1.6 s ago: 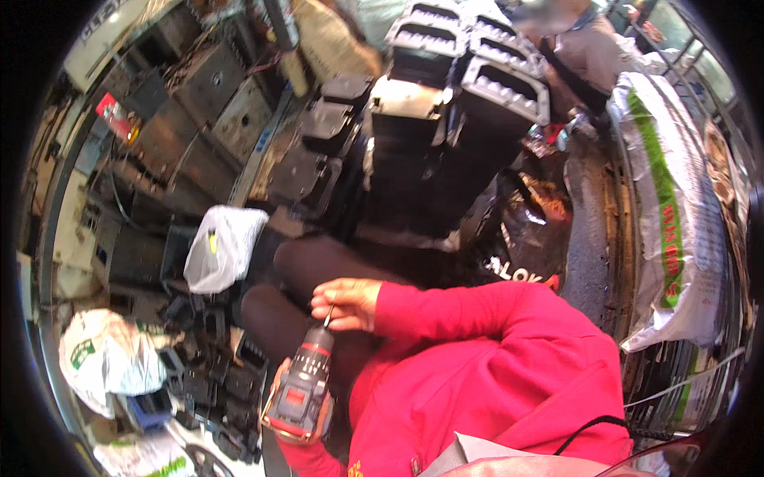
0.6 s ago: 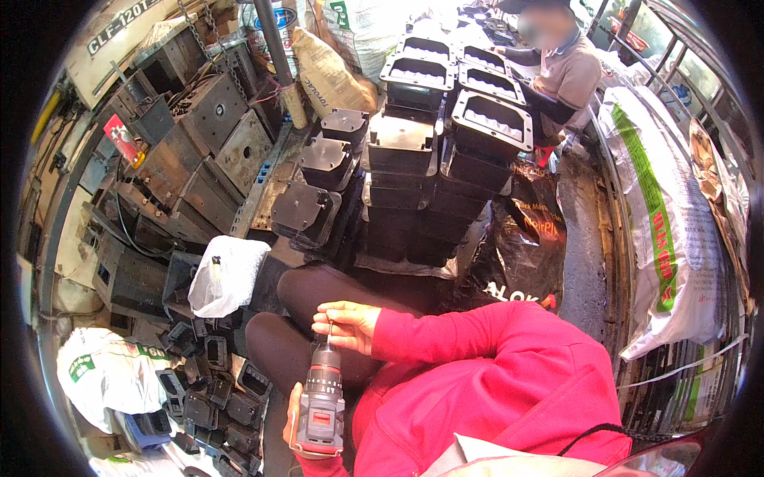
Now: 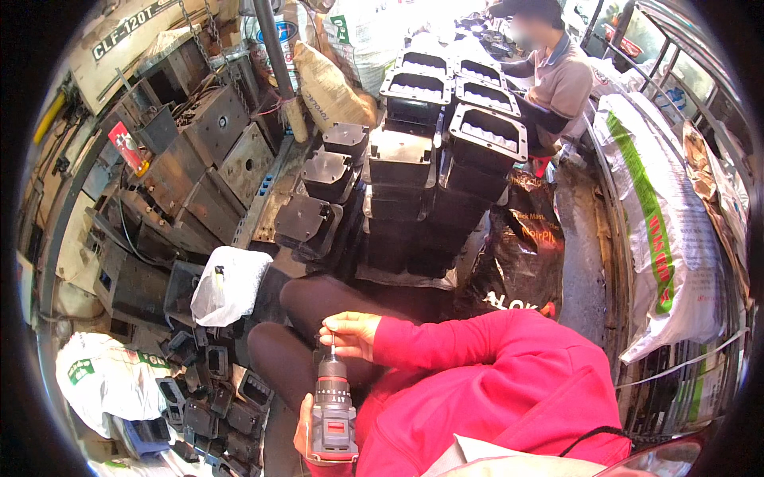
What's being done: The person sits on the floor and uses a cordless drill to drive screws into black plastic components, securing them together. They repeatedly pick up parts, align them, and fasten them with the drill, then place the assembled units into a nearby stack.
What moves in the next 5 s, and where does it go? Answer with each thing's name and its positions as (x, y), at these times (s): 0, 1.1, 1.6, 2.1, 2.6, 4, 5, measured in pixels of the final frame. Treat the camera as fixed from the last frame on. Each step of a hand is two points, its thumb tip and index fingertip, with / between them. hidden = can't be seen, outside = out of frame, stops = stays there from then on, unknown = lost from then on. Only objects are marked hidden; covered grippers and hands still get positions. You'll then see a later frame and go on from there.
grey and red cordless drill: (333, 413) (327, 420) (327, 419) (300, 425) (316, 449) (328, 414) (323, 414)
black plastic housing: hidden hidden hidden (345, 355) (367, 349) (366, 368) (360, 362)
left hand: (340, 411)/(306, 400) (341, 415)/(301, 403) (338, 414)/(296, 398) (334, 412)/(290, 397) (335, 444)/(290, 426) (348, 423)/(321, 391) (344, 424)/(310, 391)
right hand: (330, 322)/(324, 322) (323, 330)/(312, 324) (328, 322)/(315, 321) (366, 337)/(361, 331) (356, 307)/(362, 318) (357, 327)/(368, 341) (363, 325)/(369, 327)

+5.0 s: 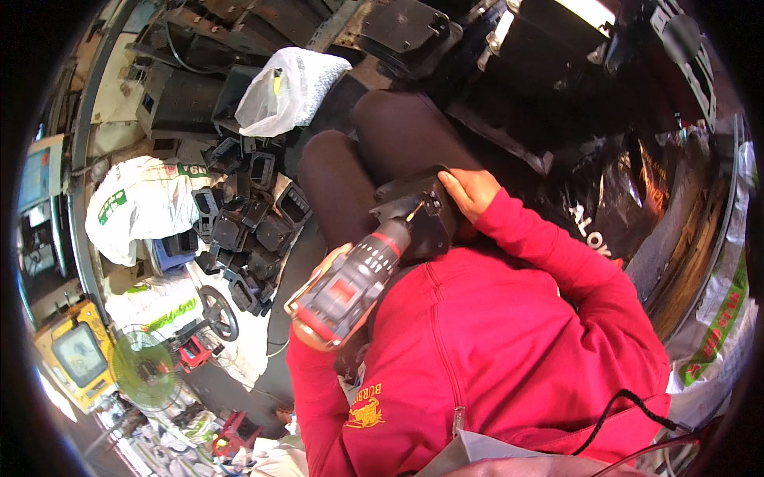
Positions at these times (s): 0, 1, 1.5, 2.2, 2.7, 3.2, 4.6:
grey and red cordless drill: (352, 281) (263, 127) (234, 223) (284, 244) (290, 251) (297, 253) (288, 303)
black plastic housing: (418, 216) (429, 203) (409, 226) (409, 226) (409, 226) (409, 226) (415, 195)
left hand: (371, 300)/(346, 250) (280, 134)/(267, 131) (260, 231)/(253, 216) (305, 262)/(289, 240) (313, 271)/(291, 242) (313, 268)/(280, 243) (313, 311)/(270, 282)
right hand: (440, 179)/(445, 182) (450, 134)/(446, 138) (364, 113)/(346, 95) (365, 149)/(354, 145) (363, 155)/(363, 156) (366, 157)/(367, 160) (394, 150)/(406, 144)

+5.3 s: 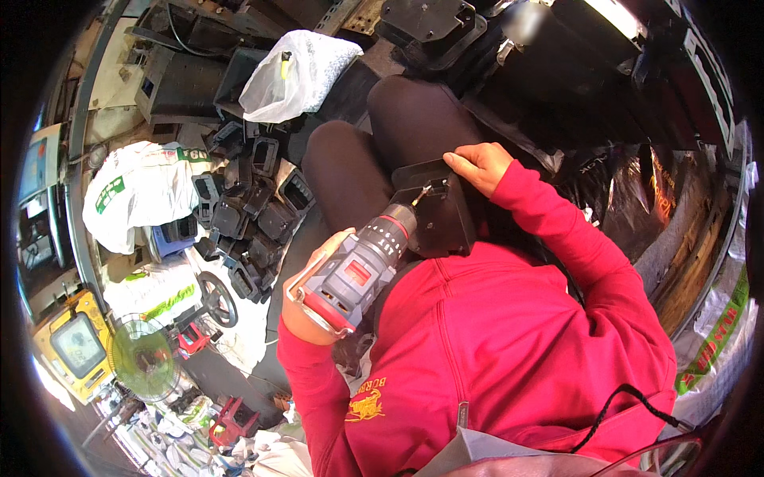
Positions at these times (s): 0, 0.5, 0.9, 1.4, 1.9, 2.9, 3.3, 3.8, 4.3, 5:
grey and red cordless drill: (356, 271) (363, 265) (368, 272) (359, 277) (370, 278) (360, 279) (382, 266) (380, 281) (392, 257) (392, 257)
black plastic housing: (434, 211) (434, 212) (434, 216) (433, 220) (434, 226) (438, 220) (446, 197) (448, 153) (371, 141) (236, 247)
left hand: (373, 297)/(351, 237) (370, 281)/(361, 228) (377, 286)/(372, 238) (383, 299)/(362, 247) (397, 321)/(382, 245) (383, 307)/(358, 257) (389, 296)/(385, 252) (385, 306)/(355, 260) (352, 272)/(330, 233) (229, 254)/(232, 254)
right hand: (446, 159)/(456, 169) (447, 160)/(460, 173) (446, 164)/(458, 175) (447, 170)/(463, 181) (449, 178)/(465, 190) (451, 175)/(469, 185) (458, 161)/(474, 170) (481, 109)/(494, 126) (396, 99)/(381, 109) (389, 161)/(385, 168)

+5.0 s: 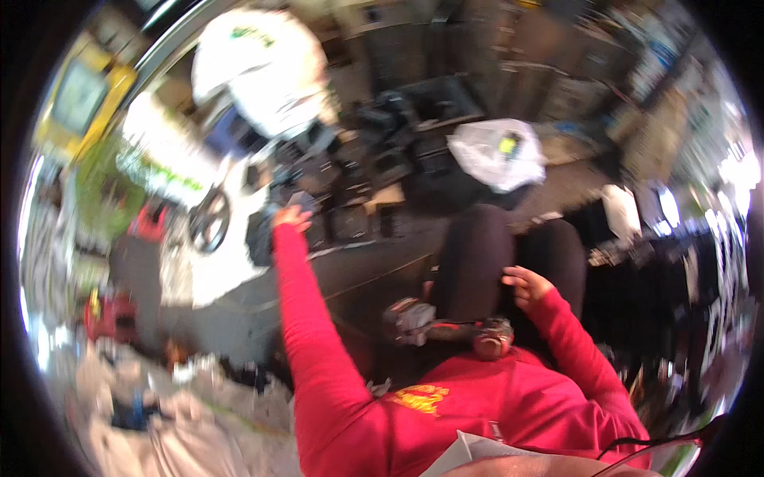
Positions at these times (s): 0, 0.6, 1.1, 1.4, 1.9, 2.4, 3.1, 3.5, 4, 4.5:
black plastic housing: hidden (733, 277) (710, 251) (709, 252) (700, 224) (592, 235) (598, 247) (596, 245) (585, 249) (590, 258)
left hand: (295, 203)/(293, 205) (493, 208)/(494, 199) (490, 204)/(491, 196) (487, 202)/(487, 194) (539, 250)/(554, 234) (563, 294)/(580, 289) (567, 296)/(572, 291) (563, 291)/(564, 285) (552, 294)/(551, 289) (543, 304)/(543, 296)
right hand: (523, 271)/(511, 272) (698, 278)/(702, 273) (702, 253)/(705, 248) (714, 243)/(715, 241) (706, 254)/(701, 246) (586, 258)/(574, 257) (587, 271)/(576, 270) (581, 270)/(572, 268) (574, 273)/(566, 275) (591, 275)/(583, 274)

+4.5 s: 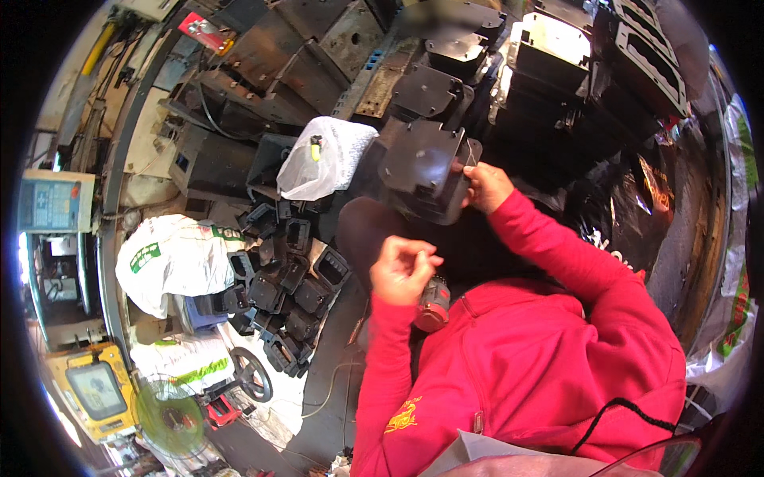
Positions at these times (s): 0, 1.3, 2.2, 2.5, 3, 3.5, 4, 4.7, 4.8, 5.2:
grey and red cordless drill: (432, 305) (432, 305) (432, 305) (426, 305) (376, 328) (423, 303) (429, 295) (429, 282) (426, 284) (430, 278)
black plastic housing: (427, 169) (467, 244) (470, 245) (469, 243) (464, 249) (468, 244) (467, 246) stops
left hand: (424, 251)/(416, 246) (457, 217)/(459, 209) (429, 242)/(428, 215) (412, 327)/(411, 287) (397, 351)/(349, 298) (428, 328)/(401, 274) (429, 324)/(408, 262) (431, 322)/(426, 258) (437, 319)/(430, 259) (434, 314)/(425, 251)
right hand: (463, 168)/(457, 174) (476, 240)/(473, 206) (478, 248)/(469, 209) (480, 249)/(467, 218) (471, 248)/(462, 225) (473, 249)/(464, 223) (471, 248)/(462, 225) (469, 255)/(458, 221) (470, 256)/(458, 218) (465, 257)/(453, 224)

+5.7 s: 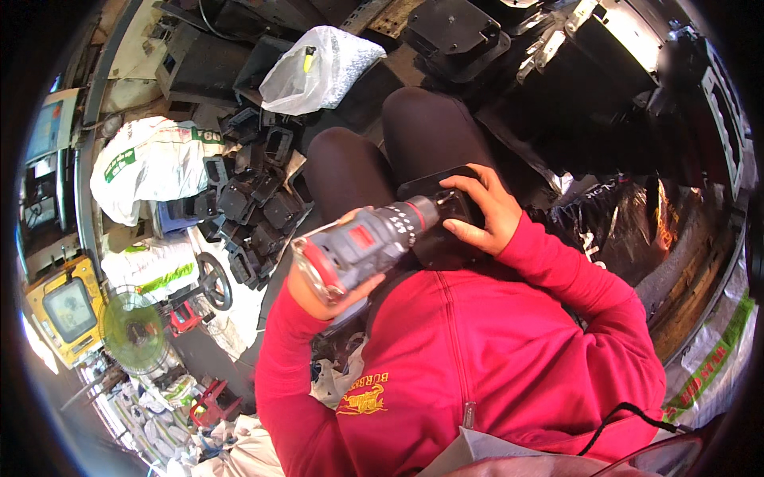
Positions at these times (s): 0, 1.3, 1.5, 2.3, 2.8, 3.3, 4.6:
grey and red cordless drill: (363, 246) (245, 177) (263, 231) (301, 260) (301, 258) (307, 268) (309, 297)
left hand: (373, 275)/(361, 217) (274, 185)/(269, 172) (293, 246)/(274, 211) (330, 279)/(303, 231) (332, 277)/(303, 228) (338, 280)/(306, 230) (340, 309)/(304, 254)
right hand: (451, 224)/(451, 180) (401, 122)/(390, 91) (363, 127)/(347, 122) (397, 152)/(371, 143) (399, 152)/(372, 141) (401, 156)/(376, 146) (451, 200)/(470, 145)

